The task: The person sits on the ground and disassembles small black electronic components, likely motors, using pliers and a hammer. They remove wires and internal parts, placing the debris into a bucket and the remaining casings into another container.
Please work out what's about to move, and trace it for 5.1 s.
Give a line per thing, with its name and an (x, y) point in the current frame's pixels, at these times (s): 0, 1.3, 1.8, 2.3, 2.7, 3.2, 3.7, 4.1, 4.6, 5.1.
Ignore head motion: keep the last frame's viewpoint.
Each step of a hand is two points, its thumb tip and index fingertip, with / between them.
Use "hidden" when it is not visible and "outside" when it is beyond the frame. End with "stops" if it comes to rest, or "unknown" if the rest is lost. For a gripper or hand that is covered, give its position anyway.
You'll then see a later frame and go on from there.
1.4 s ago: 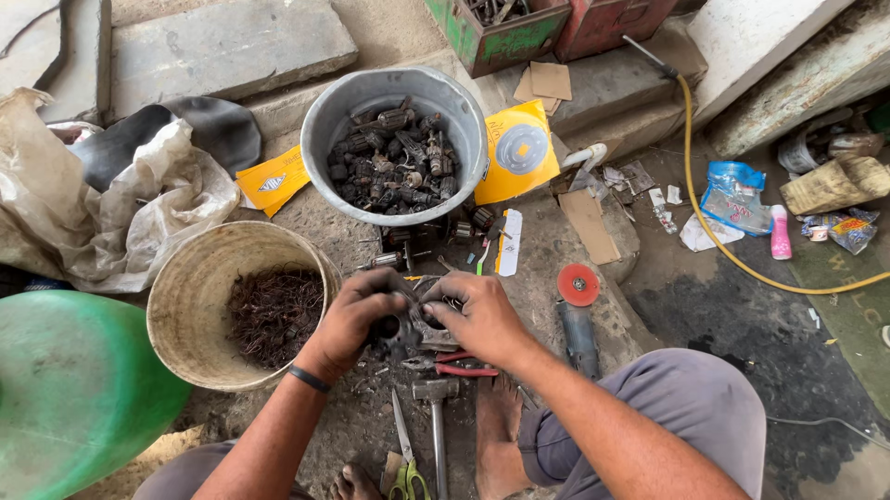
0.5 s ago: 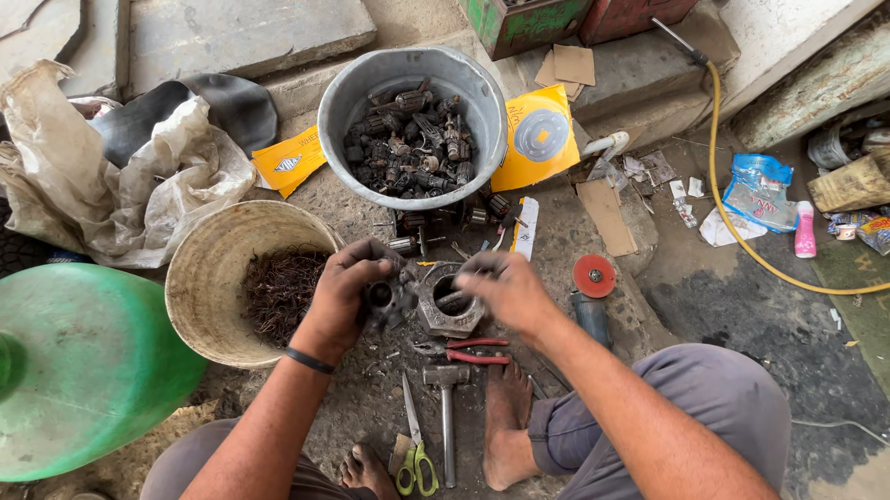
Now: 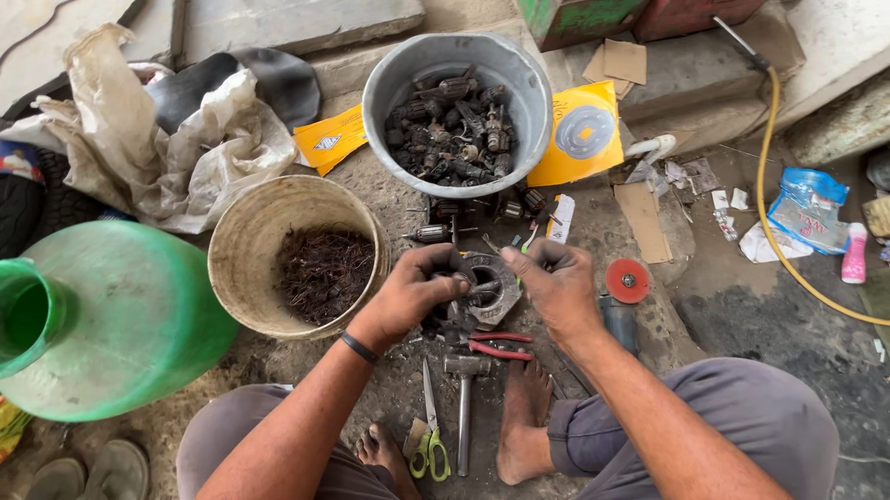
black motor stator with coils: (445, 294) (445, 284) (449, 291) (449, 263) (431, 291) (438, 296) (421, 295) (417, 293) (411, 282) (392, 263)
left hand: (459, 287)/(463, 283) (456, 275)/(457, 270) (464, 276)/(465, 269) (461, 255)/(467, 244) (436, 262)/(439, 260) (447, 272)/(446, 270) (436, 266)/(435, 264) (431, 260)/(428, 261) (413, 253)/(417, 250) (384, 230)/(389, 229)
right hand: (505, 250)/(531, 280) (495, 281)/(504, 290) (502, 283)/(510, 281) (519, 267)/(526, 272) (494, 293)/(477, 262) (485, 294)/(484, 290) (500, 307)/(502, 302) (518, 295)/(518, 293) (539, 265)/(540, 261) (583, 241)/(581, 247)

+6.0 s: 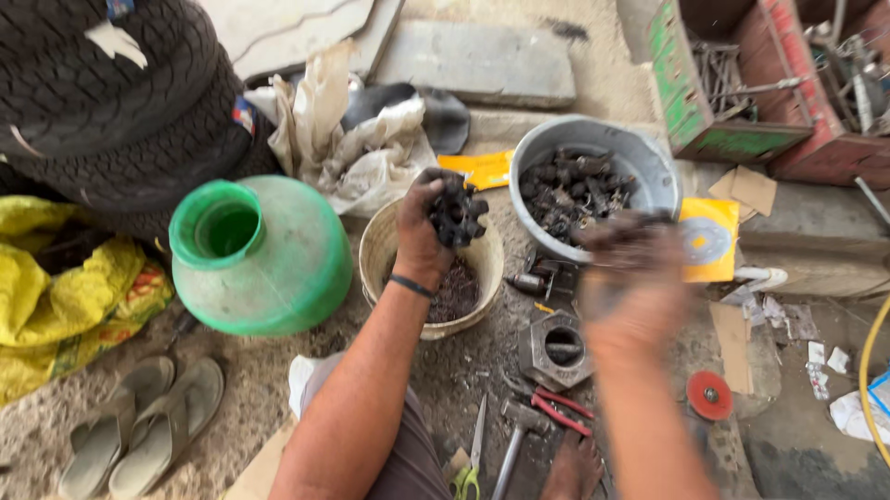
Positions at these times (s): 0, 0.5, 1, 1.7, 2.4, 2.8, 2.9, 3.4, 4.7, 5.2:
black motor stator with coils: (455, 212) (502, 246) (574, 312) (563, 305) (595, 298) (599, 307) (598, 307) (599, 306) (599, 299) (605, 305)
left hand: (433, 182)/(452, 176) (502, 219)/(511, 211) (582, 294)/(576, 277) (565, 286)/(565, 276) (591, 288)/(591, 264) (591, 304)/(597, 275) (589, 297)/(593, 275) (593, 299)/(593, 274) (599, 308)/(601, 280) (588, 297)/(594, 275)
right hand: (661, 235)/(652, 232) (600, 283)/(593, 273) (584, 333)/(592, 308) (580, 332)/(585, 315) (607, 321)/(607, 304) (621, 311)/(617, 299) (620, 311)/(619, 297) (613, 316)/(615, 299) (609, 322)/(614, 302) (632, 312)/(625, 300)

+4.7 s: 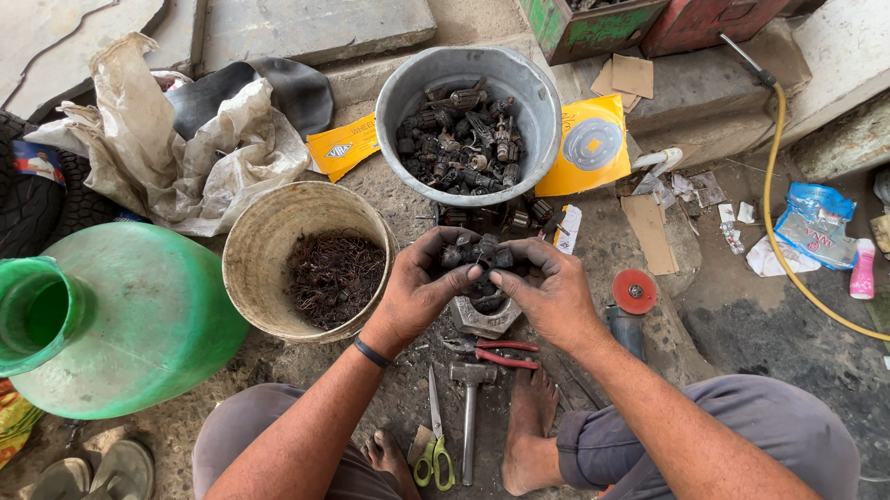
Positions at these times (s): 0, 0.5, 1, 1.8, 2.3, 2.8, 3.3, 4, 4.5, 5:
black motor stator with coils: (480, 260) (488, 263) (496, 255) (505, 249) (513, 252) (507, 256) (520, 270) (522, 268) (510, 273) (507, 280)
left hand: (476, 272)/(475, 239) (465, 263)/(469, 235) (460, 255)/(465, 230) (463, 262)/(470, 252) (474, 267)/(483, 260) (473, 268)/(480, 263) (489, 284)/(495, 281) (487, 284)/(495, 281) (479, 282)/(477, 284) (475, 294)/(470, 284)
right hand: (497, 279)/(499, 255) (515, 261)/(509, 250) (522, 254)/(514, 243) (534, 242)/(522, 237) (540, 237)/(522, 236) (534, 241)/(521, 239) (527, 242)/(524, 246) (519, 249)/(532, 247) (513, 248)/(520, 251) (512, 250)/(517, 257)

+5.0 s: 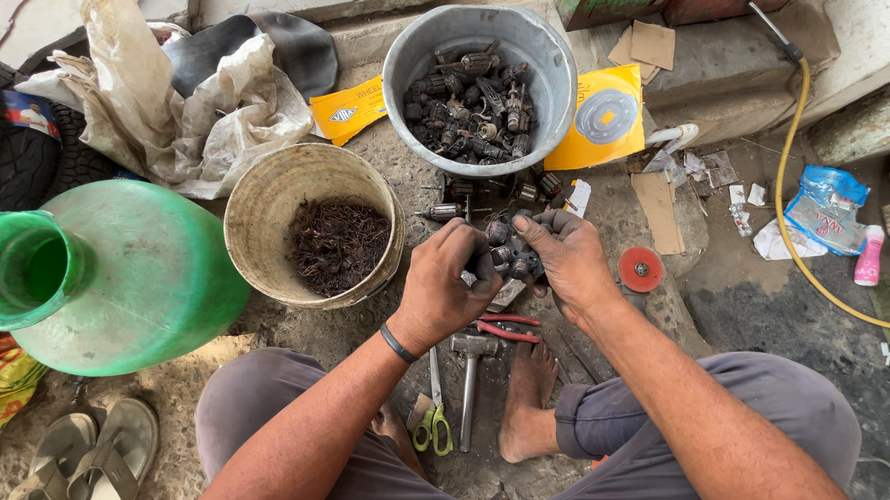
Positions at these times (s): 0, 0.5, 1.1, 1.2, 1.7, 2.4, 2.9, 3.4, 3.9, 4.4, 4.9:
black motor stator with coils: (516, 249) (528, 240) (534, 235) (538, 232) (547, 224) (538, 228) (553, 215) (536, 221) (542, 225) (553, 215) (536, 228)
left hand: (483, 261)/(479, 251) (512, 274)/(488, 254) (512, 260)/(504, 247) (514, 265)/(514, 252) (504, 251)/(502, 246) (494, 245)/(493, 229) (489, 261)/(499, 258) (500, 257)/(489, 249) (482, 245)/(478, 229) (475, 249)/(489, 237) (484, 241)/(490, 221)
right hand: (522, 219)/(525, 226) (527, 219)/(543, 218) (546, 204)/(548, 207) (556, 197)/(557, 206) (563, 197)/(570, 200) (541, 212)/(566, 206) (561, 199)/(583, 194) (541, 212)/(571, 202) (549, 210)/(574, 200) (560, 202)/(587, 196) (542, 219)/(568, 208)

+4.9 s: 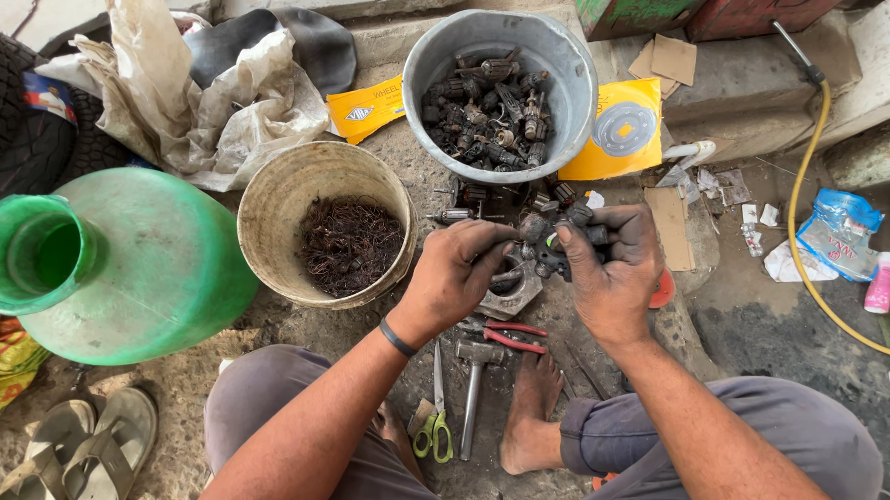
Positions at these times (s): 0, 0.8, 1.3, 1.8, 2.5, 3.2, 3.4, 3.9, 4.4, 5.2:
black motor stator with coils: (559, 240) (565, 235) (574, 229) (596, 225) (591, 226) (603, 219) (570, 231) (571, 240) (572, 228) (571, 238)
thin copper wire strand: (517, 253) (523, 248) (514, 246) (532, 238) (519, 230) (529, 223) (504, 224) (532, 298) (528, 277) (539, 283)
left hand: (506, 250)/(513, 230) (509, 256)/(518, 237) (463, 232)/(483, 204) (486, 251)/(506, 236) (474, 232)/(491, 224) (482, 239)/(494, 227) (462, 228)/(476, 195) (529, 266)/(530, 258) (501, 254)/(514, 226) (521, 258)/(533, 234)
right hand: (565, 231)/(593, 221) (573, 226)/(601, 218) (585, 221)/(612, 215) (603, 212)/(625, 210) (599, 214)/(622, 212) (605, 206)/(626, 208) (579, 219)/(601, 215) stops

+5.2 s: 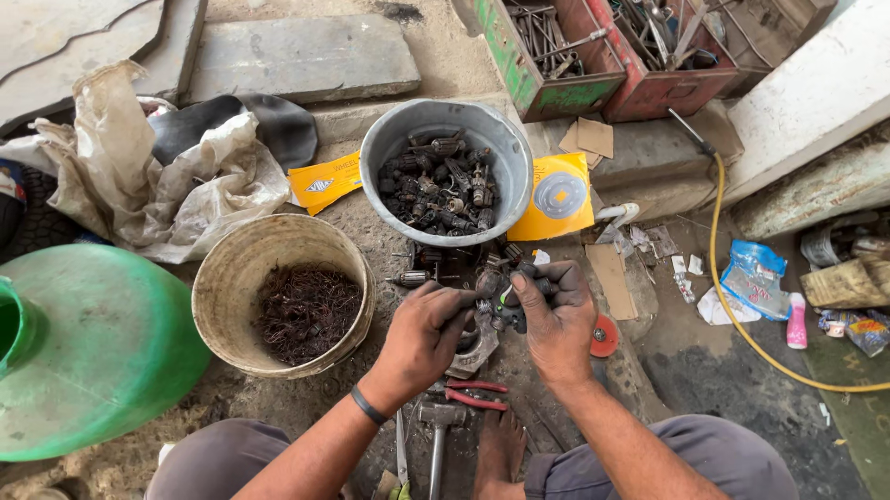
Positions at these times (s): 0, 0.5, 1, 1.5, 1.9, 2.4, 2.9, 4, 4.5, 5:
black motor stator with coils: (512, 296) (520, 289) (504, 296) (522, 286) (517, 287) (520, 290) (526, 282) (517, 290) (521, 285) (510, 292)
thin copper wire strand: (485, 340) (483, 342) (482, 354) (489, 361) (485, 365) (480, 364) (489, 354) (485, 366) (489, 362) (480, 366)
left hand: (468, 318)/(476, 295) (437, 296)/(440, 289) (466, 319)/(471, 312) (456, 324)/(455, 323) (416, 294)/(425, 273) (434, 291)/(442, 287) (411, 282)/(422, 281) (414, 292)/(426, 265) (430, 288)/(443, 285) (407, 285)/(417, 276)
right hand: (518, 281)/(532, 278) (525, 279)/(540, 276) (514, 288)/(531, 280) (527, 275)/(543, 272) (522, 279)/(538, 272) (526, 279)/(543, 271) (535, 269)/(551, 264) (525, 277)/(542, 271) (532, 273)/(546, 269) (520, 278)/(537, 271)

